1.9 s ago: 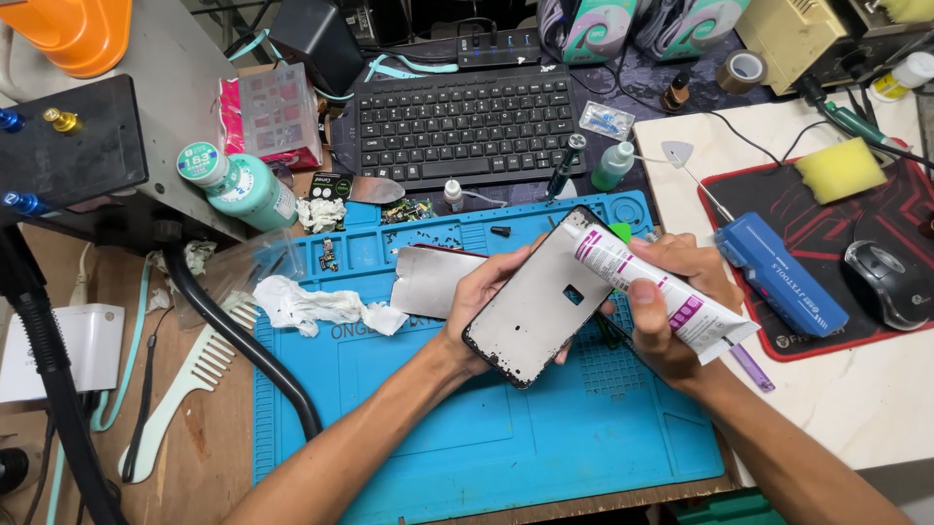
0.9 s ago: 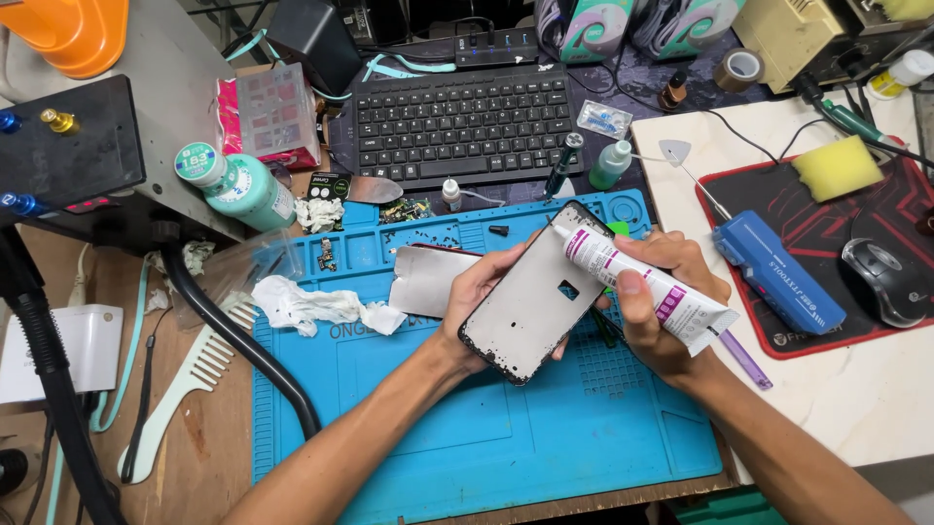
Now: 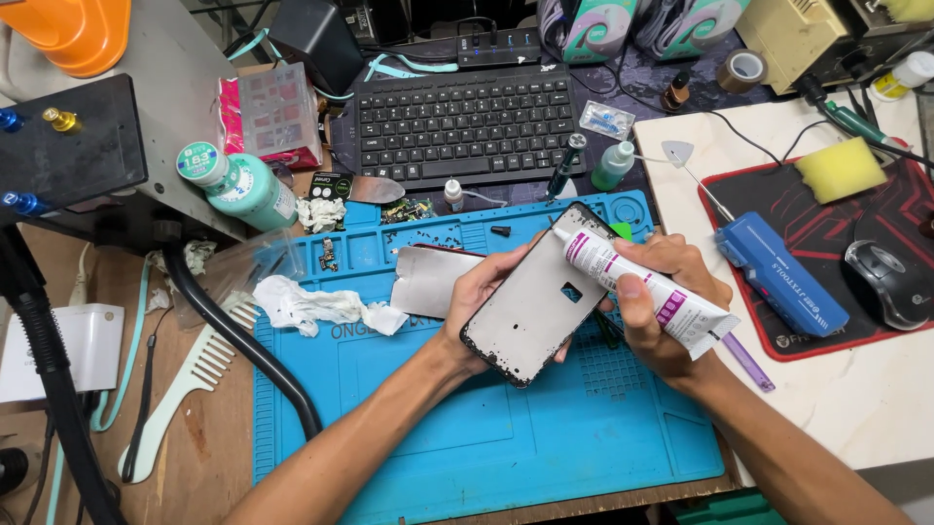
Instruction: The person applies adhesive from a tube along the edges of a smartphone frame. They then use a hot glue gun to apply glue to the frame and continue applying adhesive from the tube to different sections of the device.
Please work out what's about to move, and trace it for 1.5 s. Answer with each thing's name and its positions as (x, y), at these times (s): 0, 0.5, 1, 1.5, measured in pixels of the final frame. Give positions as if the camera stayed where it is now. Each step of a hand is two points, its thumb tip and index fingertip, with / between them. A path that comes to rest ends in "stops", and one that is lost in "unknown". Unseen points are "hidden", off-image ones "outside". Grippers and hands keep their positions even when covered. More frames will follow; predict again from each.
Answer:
left hand: (529, 246)/(576, 260) (527, 248)/(571, 254) (527, 248)/(566, 248) (528, 248)/(564, 242)

